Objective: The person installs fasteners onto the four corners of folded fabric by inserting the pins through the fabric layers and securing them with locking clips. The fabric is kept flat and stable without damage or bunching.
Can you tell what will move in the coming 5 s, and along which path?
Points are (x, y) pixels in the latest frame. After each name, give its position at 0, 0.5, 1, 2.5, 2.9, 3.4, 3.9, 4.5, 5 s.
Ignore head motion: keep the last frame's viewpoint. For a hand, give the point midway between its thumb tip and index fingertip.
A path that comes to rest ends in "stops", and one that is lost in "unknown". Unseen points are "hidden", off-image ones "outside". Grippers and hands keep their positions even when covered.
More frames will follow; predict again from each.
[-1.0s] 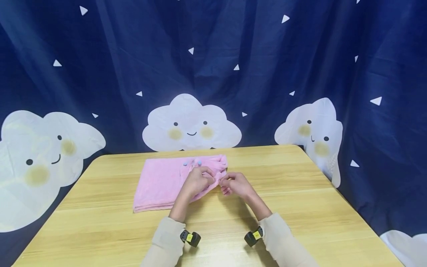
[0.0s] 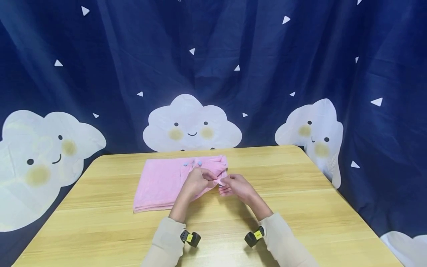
blue round fastener: hidden hidden hidden (174, 216) (174, 217) (176, 212) (194, 183) (212, 172) (215, 173)
left hand: (214, 183) (215, 184) (214, 184) (174, 211) (174, 212) (175, 209) (195, 186) (212, 171) (214, 173)

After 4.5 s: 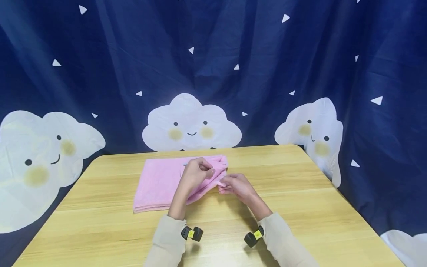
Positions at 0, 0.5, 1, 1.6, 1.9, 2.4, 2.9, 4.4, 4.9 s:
blue round fastener: (212, 171) (215, 172) (217, 172) (217, 173) (218, 174) (218, 177) (220, 180) (220, 179) (223, 188)
left hand: (212, 171) (213, 172) (215, 173) (215, 175) (215, 175) (215, 177) (216, 178) (216, 187) (218, 195)

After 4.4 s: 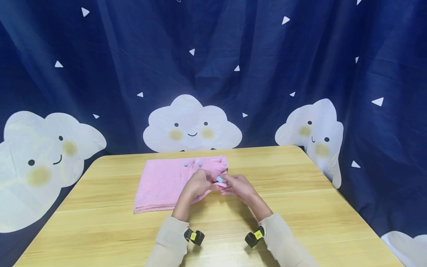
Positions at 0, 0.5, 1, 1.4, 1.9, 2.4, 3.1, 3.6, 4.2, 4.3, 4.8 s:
blue round fastener: (220, 179) (223, 188) (227, 196) stops
blue round fastener: (200, 163) (200, 163) (200, 163) (200, 164) (202, 168) (212, 178) (217, 179) (220, 183) (222, 186) (222, 186) (223, 191)
left hand: (217, 187) (218, 196) (215, 185) (199, 165) (198, 169) (208, 178) (214, 176) (216, 183) (219, 189) (219, 189) (217, 185)
right hand: (219, 180) (223, 190) (226, 192) (227, 186) (225, 183) (223, 177) (222, 180) (224, 180) (224, 186) (224, 186) (226, 190)

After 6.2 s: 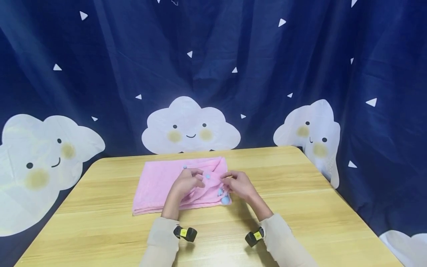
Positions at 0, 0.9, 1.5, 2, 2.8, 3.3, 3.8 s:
blue round fastener: (207, 176) (218, 187) (217, 194) stops
blue round fastener: (185, 168) (185, 168) (185, 167) (185, 167) (198, 175) hidden hidden
left hand: (203, 180) (211, 182) (202, 174) (183, 172) (198, 176) (203, 182) (220, 183)
right hand: (220, 181) (218, 185) (222, 193) (222, 193) (222, 192) (222, 192) (225, 187)

